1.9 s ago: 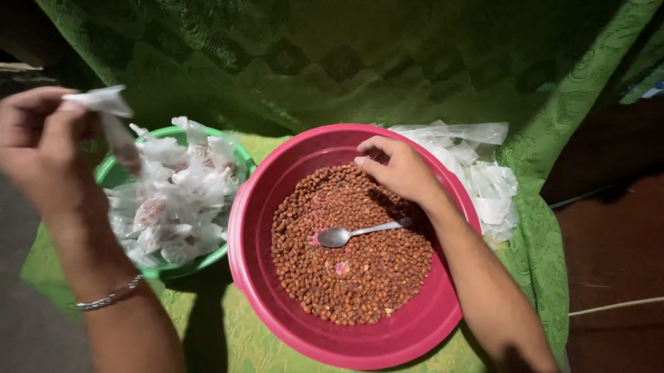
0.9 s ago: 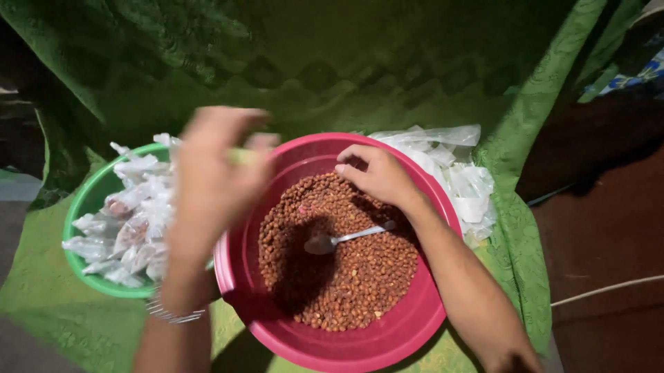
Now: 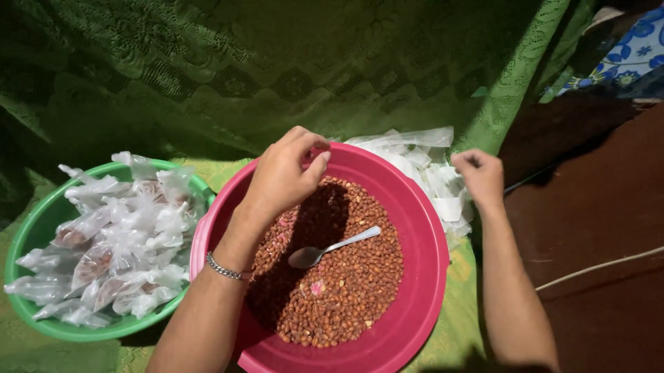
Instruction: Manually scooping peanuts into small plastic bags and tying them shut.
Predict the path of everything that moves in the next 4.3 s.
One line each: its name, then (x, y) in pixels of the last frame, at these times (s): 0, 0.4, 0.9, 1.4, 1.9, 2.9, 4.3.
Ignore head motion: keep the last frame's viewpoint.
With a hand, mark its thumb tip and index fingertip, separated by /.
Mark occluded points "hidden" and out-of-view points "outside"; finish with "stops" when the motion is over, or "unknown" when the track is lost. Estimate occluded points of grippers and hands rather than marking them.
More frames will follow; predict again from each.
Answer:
small clear plastic peanut bag: hidden (428, 170) (430, 147) (354, 117) (328, 160) (315, 160) (318, 182)
left hand: (327, 162)/(328, 152) (321, 161)/(320, 153) (324, 163)/(323, 154) (312, 137)/(315, 116) (337, 162)/(332, 158) (313, 140)/(310, 134) (323, 150)/(323, 145)
right hand: (449, 158)/(452, 160) (430, 171)/(427, 158) (453, 133)/(454, 129) (380, 101)/(383, 91) (353, 125)/(350, 118) (317, 195)/(320, 169) (331, 156)/(329, 157)

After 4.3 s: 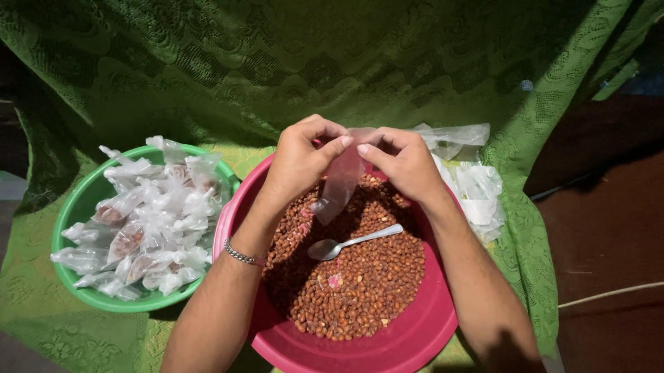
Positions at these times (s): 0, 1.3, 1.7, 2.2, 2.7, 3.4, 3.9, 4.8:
small clear plastic peanut bag: (341, 174) (315, 153) (313, 154) (313, 154) (310, 158) (320, 147) (328, 161) (373, 190)
metal spoon: (349, 242) (367, 188) (398, 180) (350, 227) (353, 228) (336, 237) (370, 215) (444, 203)
left hand: (348, 141)/(349, 135) (323, 117)/(319, 116) (324, 118)/(319, 118) (325, 118)/(320, 117) (330, 121)/(324, 122) (326, 113)/(322, 112) (344, 138)/(342, 135) (368, 192)/(375, 177)
right hand: (356, 148)/(354, 148) (381, 200)/(379, 194) (403, 189)/(405, 184) (361, 233)/(368, 228) (362, 229)/(368, 218) (346, 238)/(351, 235) (390, 217)/(389, 220) (460, 205)/(463, 215)

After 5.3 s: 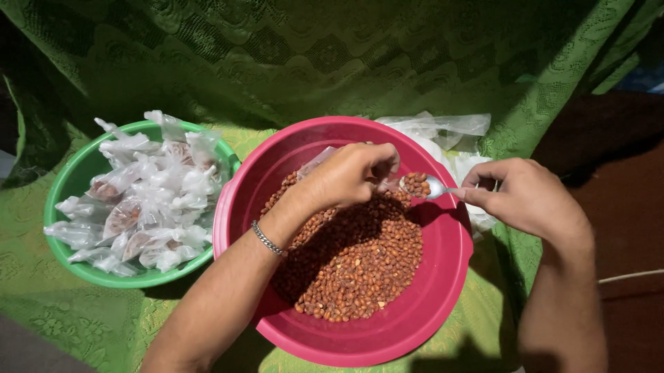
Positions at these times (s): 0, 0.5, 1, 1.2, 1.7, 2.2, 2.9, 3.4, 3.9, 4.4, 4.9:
small clear plastic peanut bag: (358, 172) (359, 176) (365, 181) (365, 180) (370, 162) (357, 145) (337, 138) (346, 126) (333, 126) (347, 141) (360, 151)
metal spoon: (444, 190) (432, 194) (427, 193) (429, 187) (432, 151) (450, 109) (415, 156) (409, 155) (367, 212) (330, 240) (342, 241)
left hand: (367, 185)/(386, 176) (382, 185)/(386, 177) (388, 180)/(389, 181) (392, 174)/(391, 178) (386, 142)/(386, 146) (367, 110)/(371, 108) (347, 91)/(350, 93) (351, 96)/(352, 97) (332, 81)/(334, 83) (357, 103)/(359, 100) (373, 123)/(373, 118)
right hand: (452, 192)/(465, 204) (446, 198)/(454, 208) (441, 197)/(449, 197) (437, 190)/(450, 180) (465, 158)/(466, 163) (471, 115)/(487, 113) (432, 161)/(439, 152) (428, 162)/(437, 161) (378, 212)/(379, 220) (336, 245)/(341, 238) (361, 241)/(363, 241)

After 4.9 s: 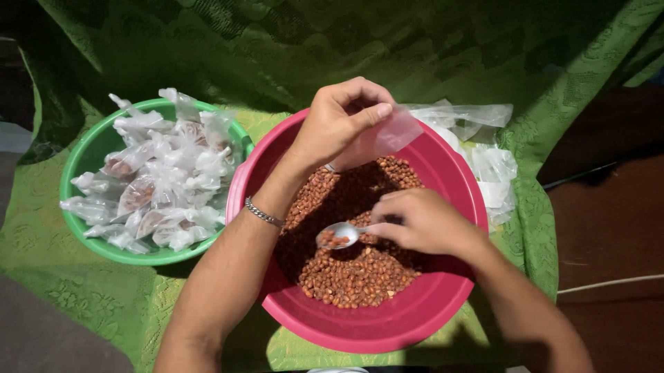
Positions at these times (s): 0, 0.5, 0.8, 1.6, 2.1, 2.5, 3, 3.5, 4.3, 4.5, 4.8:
small clear plastic peanut bag: (378, 139) (385, 152) (390, 155) (388, 145) (380, 138) (363, 123) (372, 124) (367, 121) (406, 118) (412, 118) (414, 114)
metal spoon: (357, 231) (489, 161) (488, 154) (482, 127) (484, 113) (377, 184) (349, 215) stops
left hand: (393, 109)/(394, 104) (405, 128)/(403, 125) (410, 134)/(408, 131) (408, 121)/(402, 123) (395, 108)/(394, 105) (375, 81)/(373, 76) (381, 86)/(380, 81) (385, 89)/(385, 84) (395, 118)/(391, 142) (404, 127)/(390, 157) (395, 120)/(382, 147)
right hand: (373, 232)/(375, 231) (517, 170)/(519, 166) (514, 160)/(523, 163) (497, 135)/(521, 125) (499, 117)/(518, 109) (386, 187)/(391, 181) (367, 207)/(379, 197) (374, 138)/(383, 95) (435, 93)/(432, 94) (449, 92)/(444, 95) (459, 88)/(456, 88)

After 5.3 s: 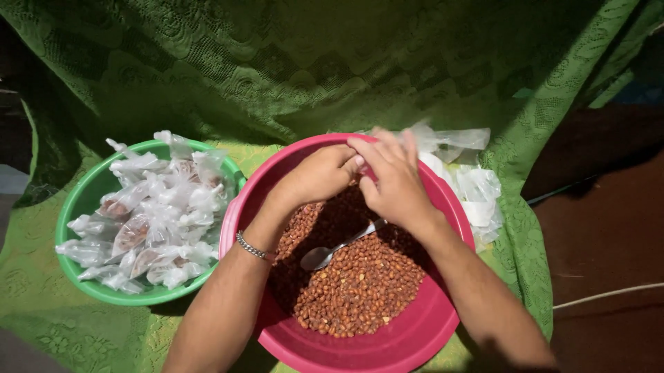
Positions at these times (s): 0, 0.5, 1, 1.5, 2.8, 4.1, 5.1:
small clear plastic peanut bag: (362, 166) (353, 164) (372, 169) (360, 179) (350, 157) (360, 169) (365, 167)
left hand: (366, 160)/(356, 175) (348, 164)/(345, 181) (375, 166)/(367, 163) (371, 167)/(377, 157) (356, 157)/(354, 164) (368, 175)/(372, 166) (360, 149)/(364, 136)
right hand: (364, 179)/(349, 140) (356, 162)/(351, 164) (374, 150)/(365, 148) (369, 160)/(367, 167) (361, 154)/(360, 169) (364, 167)/(369, 161) (375, 163)/(379, 166)

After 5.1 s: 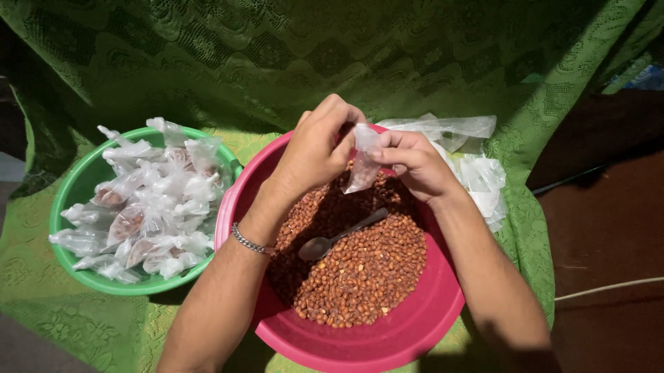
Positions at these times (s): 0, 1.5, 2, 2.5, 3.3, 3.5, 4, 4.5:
small clear plastic peanut bag: (364, 157) (150, 191) (147, 196) stops
empty clear plastic bag: hidden hidden hidden hidden (505, 140) (521, 133) (530, 91) (334, 149)
left hand: (358, 139)/(363, 124) (129, 216)/(129, 173) (400, 162)/(407, 128) (357, 145)/(360, 126) (367, 164)/(370, 147) (368, 165)/(370, 150) (383, 156)/(381, 148) (331, 94)/(362, 119)
right hand: (375, 153)/(379, 156) (367, 145)/(367, 144) (386, 152)/(383, 132) (481, 130)/(481, 129) (503, 146)/(504, 142) (523, 133)/(528, 131) (531, 95)/(533, 86) (347, 146)/(342, 142)

